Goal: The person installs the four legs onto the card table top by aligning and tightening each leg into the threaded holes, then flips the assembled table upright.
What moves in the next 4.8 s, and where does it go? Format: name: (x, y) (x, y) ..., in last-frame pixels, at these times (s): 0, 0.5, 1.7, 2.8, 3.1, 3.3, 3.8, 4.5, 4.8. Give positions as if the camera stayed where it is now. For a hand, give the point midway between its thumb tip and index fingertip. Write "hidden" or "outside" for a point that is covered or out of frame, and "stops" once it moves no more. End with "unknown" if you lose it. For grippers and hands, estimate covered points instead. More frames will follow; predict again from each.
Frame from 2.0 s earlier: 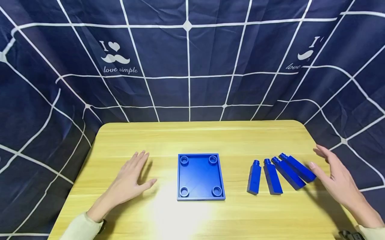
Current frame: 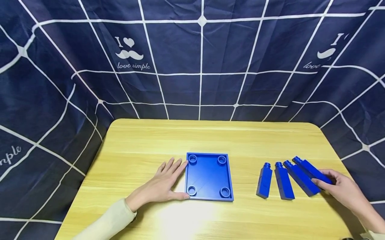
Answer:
blue plastic table leg: (313, 172) (316, 168) (320, 154) (310, 152) (305, 152) (302, 151) (285, 153) (265, 151) (257, 148)
right hand: (322, 177) (327, 173) (330, 160) (325, 154) (321, 152) (316, 150) (295, 148) (276, 147) (270, 147)

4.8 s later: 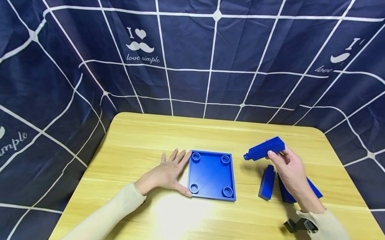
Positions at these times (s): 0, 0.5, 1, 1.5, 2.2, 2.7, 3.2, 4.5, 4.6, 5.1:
blue plastic table leg: (264, 149) (256, 151) (239, 150) (223, 151) (210, 149) (202, 146) (200, 147) stops
right hand: (276, 149) (268, 149) (249, 149) (232, 147) (218, 146) (211, 144) (207, 145) (203, 145) (202, 146) (206, 149)

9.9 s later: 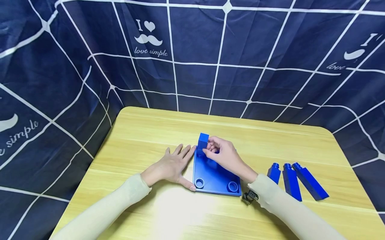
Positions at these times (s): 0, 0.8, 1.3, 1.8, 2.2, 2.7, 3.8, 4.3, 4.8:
right hand: (210, 149) (210, 150) (209, 141) (209, 150) (209, 148) (207, 144) (208, 143) (209, 151) (208, 151)

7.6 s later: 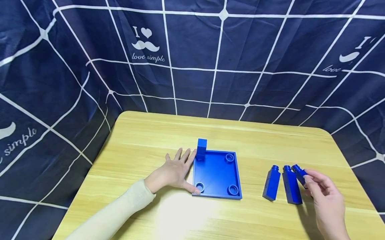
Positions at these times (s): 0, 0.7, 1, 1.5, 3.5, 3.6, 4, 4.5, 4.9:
blue plastic table leg: (301, 175) (301, 175) (301, 175) (313, 184) (324, 172) (323, 171) (312, 168) (299, 165) (288, 162)
right hand: (314, 174) (334, 185) (334, 187) (322, 191) (345, 178) (345, 177) unknown

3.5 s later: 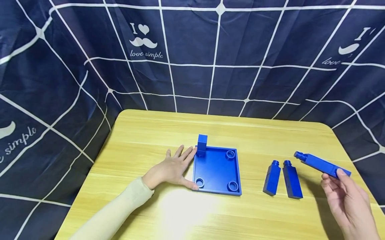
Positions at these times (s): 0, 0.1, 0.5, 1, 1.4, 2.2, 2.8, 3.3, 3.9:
blue plastic table leg: (323, 165) (322, 164) (310, 161) (296, 158) (285, 155) (256, 148) (241, 143) (238, 145) (238, 146)

